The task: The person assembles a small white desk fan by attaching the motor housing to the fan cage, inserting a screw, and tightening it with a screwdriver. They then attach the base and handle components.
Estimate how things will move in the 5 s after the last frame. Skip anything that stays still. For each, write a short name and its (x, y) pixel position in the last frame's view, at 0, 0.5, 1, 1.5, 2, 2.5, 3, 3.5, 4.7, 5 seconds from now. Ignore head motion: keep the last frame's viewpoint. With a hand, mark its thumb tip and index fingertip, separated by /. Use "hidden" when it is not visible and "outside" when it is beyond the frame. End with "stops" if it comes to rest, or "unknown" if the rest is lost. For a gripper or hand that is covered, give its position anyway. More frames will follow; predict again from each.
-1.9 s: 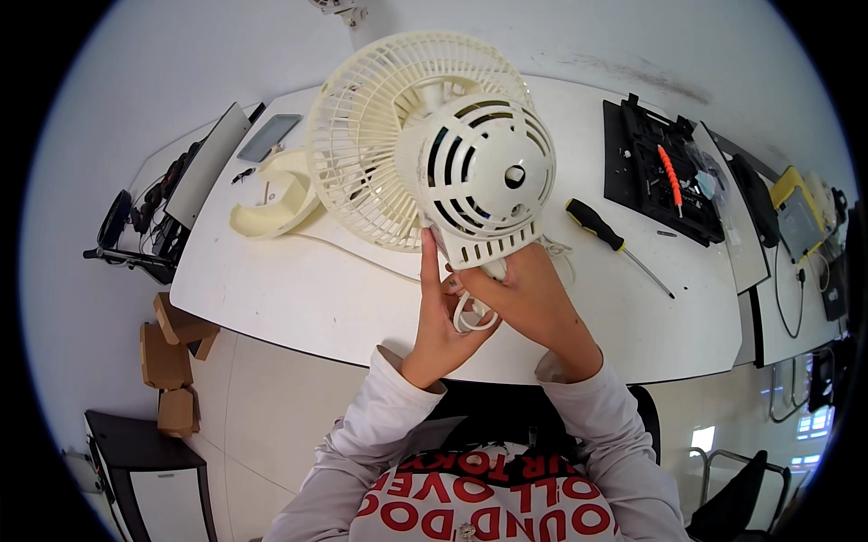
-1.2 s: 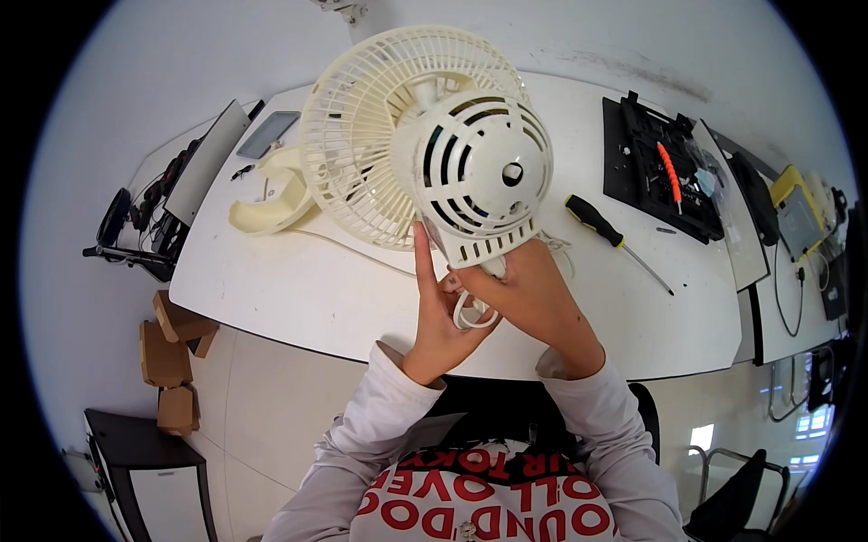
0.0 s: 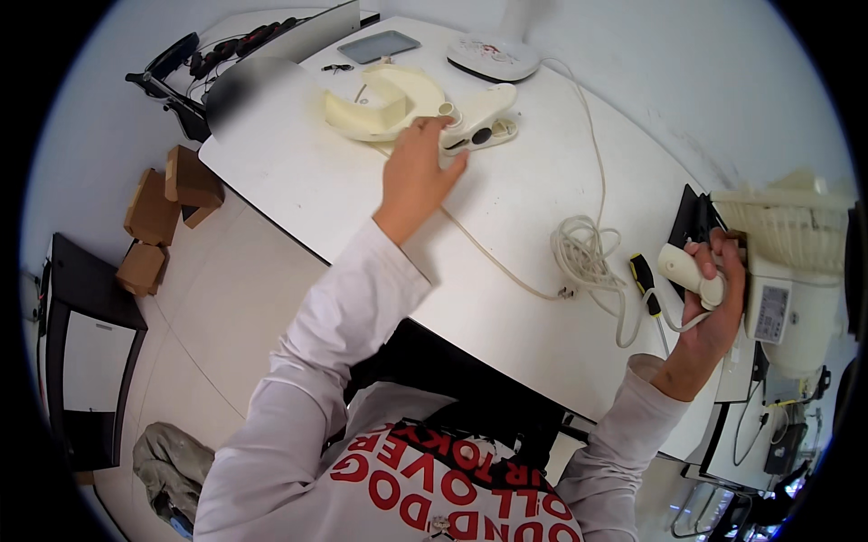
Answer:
white desk fan head with cage and motor: (784, 264) (758, 230) (740, 208) (699, 227) (694, 239) (690, 227) (695, 222) (686, 222) stops
white fan clamp base with black pivot: (477, 122) (492, 139) (485, 166) (487, 175) stops
left hand: (465, 154)/(450, 125) (471, 118)/(458, 95) (485, 116)/(490, 99) (381, 195)/(381, 206) (363, 394)/(359, 379) (358, 400)/(351, 374) (351, 402)/(354, 375) (347, 397)/(352, 372) (350, 396)/(351, 370) (356, 395)/(353, 374)
right hand: (727, 244)/(728, 230) (678, 247)/(680, 232) (669, 223)/(666, 212) (658, 231)/(656, 215) (648, 242)/(641, 226) (637, 238)/(633, 234) (646, 232)/(642, 237) (638, 232)/(633, 232) (629, 242)/(624, 242) (630, 245)/(624, 244)

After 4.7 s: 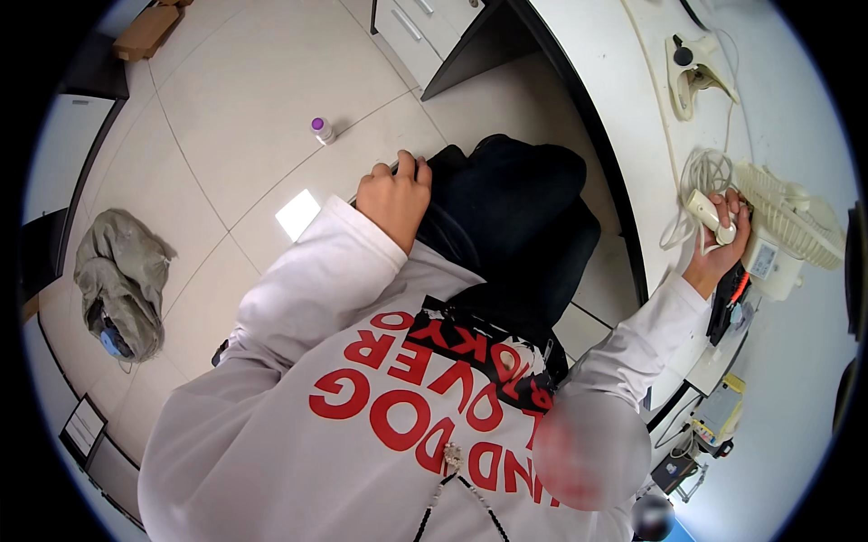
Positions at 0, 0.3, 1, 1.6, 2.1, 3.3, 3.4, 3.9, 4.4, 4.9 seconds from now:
white desk fan head with cage and motor: (785, 230) (784, 230) (784, 241) (785, 247) (778, 252) (783, 244) (783, 243) (783, 238) (789, 237) (786, 250)
left hand: (399, 189)/(416, 156) (408, 189)/(416, 162) (412, 204)/(421, 169) (410, 207)/(420, 177) (411, 210)/(421, 179) (408, 209)/(419, 178) (408, 209)/(420, 177) (405, 214)/(419, 181) (404, 218)/(418, 185) (364, 251)/(381, 221)
right hand: (742, 208)/(739, 205) (741, 211)/(738, 206) (750, 228)/(749, 219) (751, 237)/(748, 236) (754, 238)/(751, 237) (748, 230)/(747, 222) (749, 231)/(748, 224) (747, 226)/(745, 224) (748, 240)/(744, 228) (741, 249)/(737, 220)

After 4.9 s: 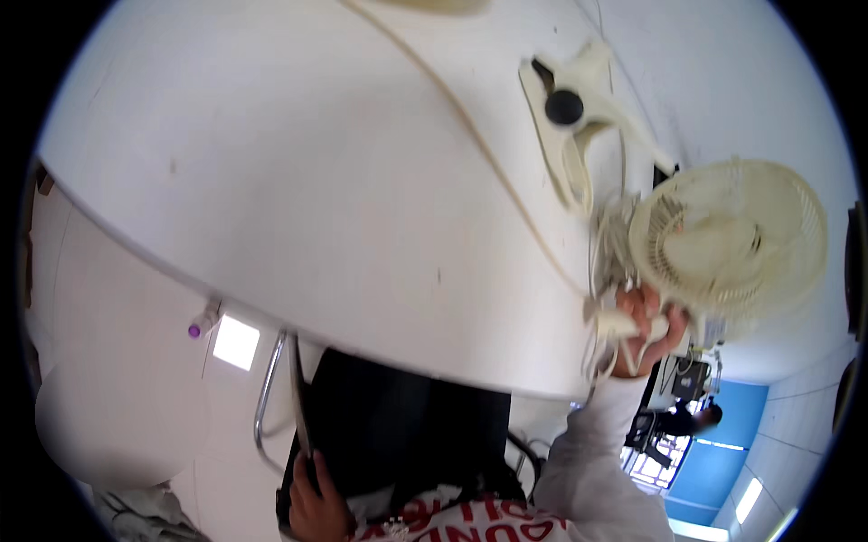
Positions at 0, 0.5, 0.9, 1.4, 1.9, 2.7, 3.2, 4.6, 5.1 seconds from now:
white desk fan head with cage and motor: (726, 244) (702, 179) (660, 154) (652, 164) (632, 190) stops
left hand: (324, 484)/(317, 457) (317, 478)/(309, 448) (322, 486)/(312, 451) (323, 486)/(314, 450) (326, 495)/(313, 456) outside/(305, 528) (305, 540)/(274, 520) outside outside
right hand: (676, 307)/(664, 266) (707, 234)/(687, 232) (686, 203)/(667, 213) (698, 224)/(682, 198) (470, 471)/(465, 459) (376, 281)/(371, 273) (523, 483)/(517, 474) (337, 248)/(340, 244) (328, 244)/(333, 244)

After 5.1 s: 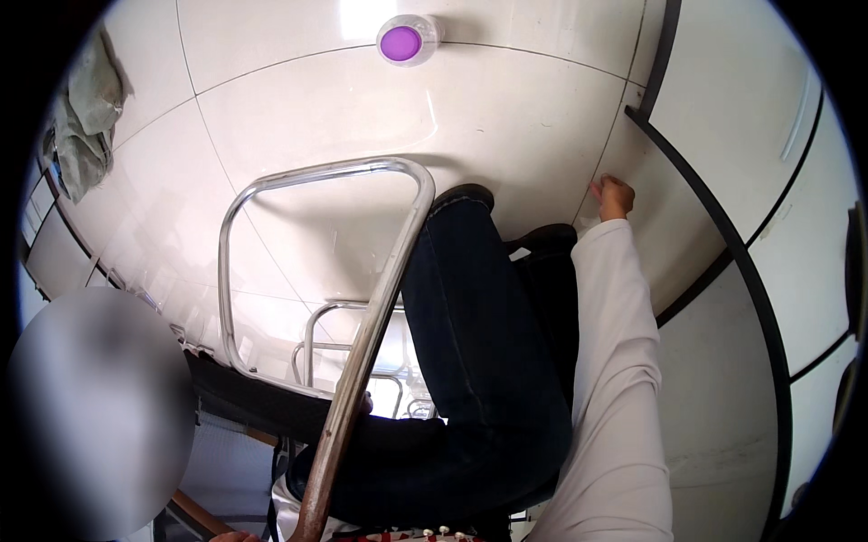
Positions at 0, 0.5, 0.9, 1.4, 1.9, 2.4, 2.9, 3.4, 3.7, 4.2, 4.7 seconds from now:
left hand: outside/(259, 540) (264, 539)/(267, 531) (253, 441)/(251, 432) (251, 487)/(238, 493) (232, 488)/(219, 489) (198, 443)/(169, 416) (231, 452)/(193, 421) (276, 442)/(229, 408) (302, 450)/(250, 412) (373, 517)/(333, 514) outside
right hand: (601, 169)/(601, 173) (591, 164)/(590, 165) (575, 193)/(579, 184) (480, 506)/(479, 496) (468, 362)/(469, 357) (466, 387)/(465, 381) (472, 384)/(471, 379) (491, 368)/(491, 363) (508, 369)/(510, 365) (513, 481)/(517, 480) outside

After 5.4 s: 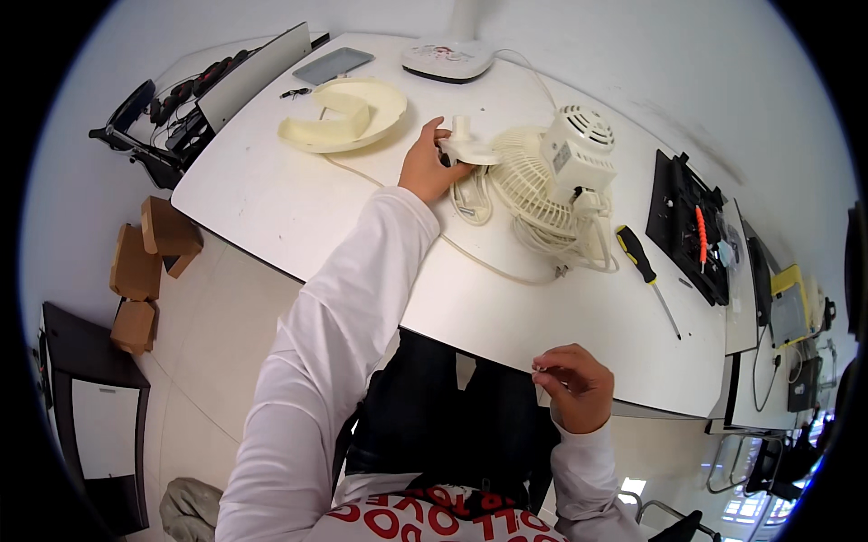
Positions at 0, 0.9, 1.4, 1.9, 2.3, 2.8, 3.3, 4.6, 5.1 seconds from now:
white fan clamp base with black pivot: (467, 163) (476, 153) (477, 162) (477, 166) (475, 157) (479, 170) (456, 140) (447, 155) (458, 174)
small metal nut: (540, 369) (469, 108) (469, 110) (469, 128) (466, 126) (461, 124) hidden hidden hidden
left hand: (474, 171)/(448, 121) (462, 156)/(452, 103) (478, 159)/(454, 106) (477, 158)/(460, 109) (480, 157)/(455, 104) (476, 154)/(453, 106) (451, 148)/(430, 99) (457, 160)/(410, 112) (454, 195)/(429, 145)
right hand: (535, 378)/(535, 361) (476, 114)/(469, 100) (474, 120)/(464, 107) (477, 137)/(466, 99) (468, 133)/(463, 101) (469, 133)/(457, 102) (473, 128)/(468, 82) (551, 307)/(554, 284) (547, 293)/(548, 284)

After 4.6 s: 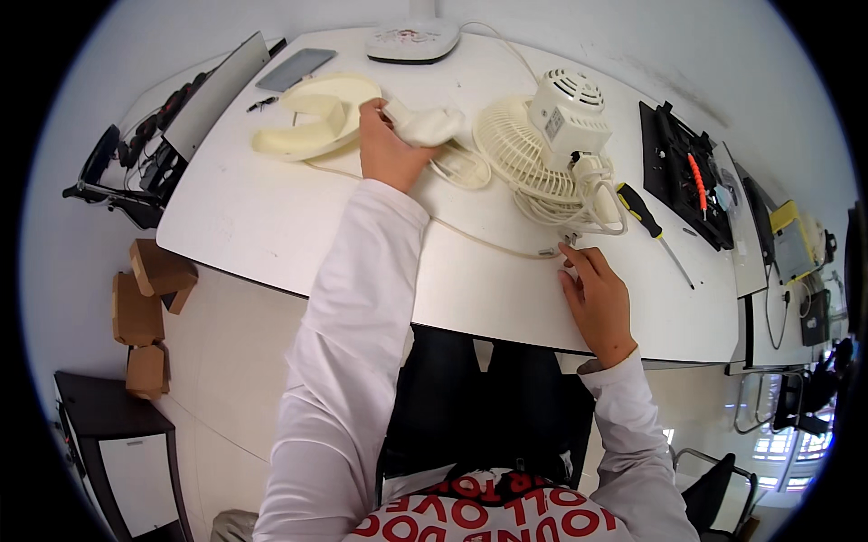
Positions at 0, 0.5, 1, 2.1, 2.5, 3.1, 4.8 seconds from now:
white fan clamp base with black pivot: (431, 138) (445, 156) (449, 170) (414, 284) (412, 328) (373, 294) (318, 341)
black and yellow screwdriver: (654, 229) (654, 229) (654, 229) (654, 229) (654, 229) (654, 229) (615, 359)
silver screw: (547, 252) (542, 252) (543, 252) (533, 259) (548, 302) (489, 348) (444, 350)
left hand: (442, 141)/(384, 101) (445, 178)/(410, 131) (411, 152)/(397, 148) (393, 282)/(396, 246) (428, 330)/(429, 289) (426, 302)/(446, 296) (376, 317)/(373, 316)
right hand: (563, 276)/(563, 253) (557, 263)/(557, 254) (558, 262)/(556, 253) (549, 266)/(552, 258) (551, 312)/(556, 302) (495, 356)/(505, 339) (639, 381)/(657, 344)

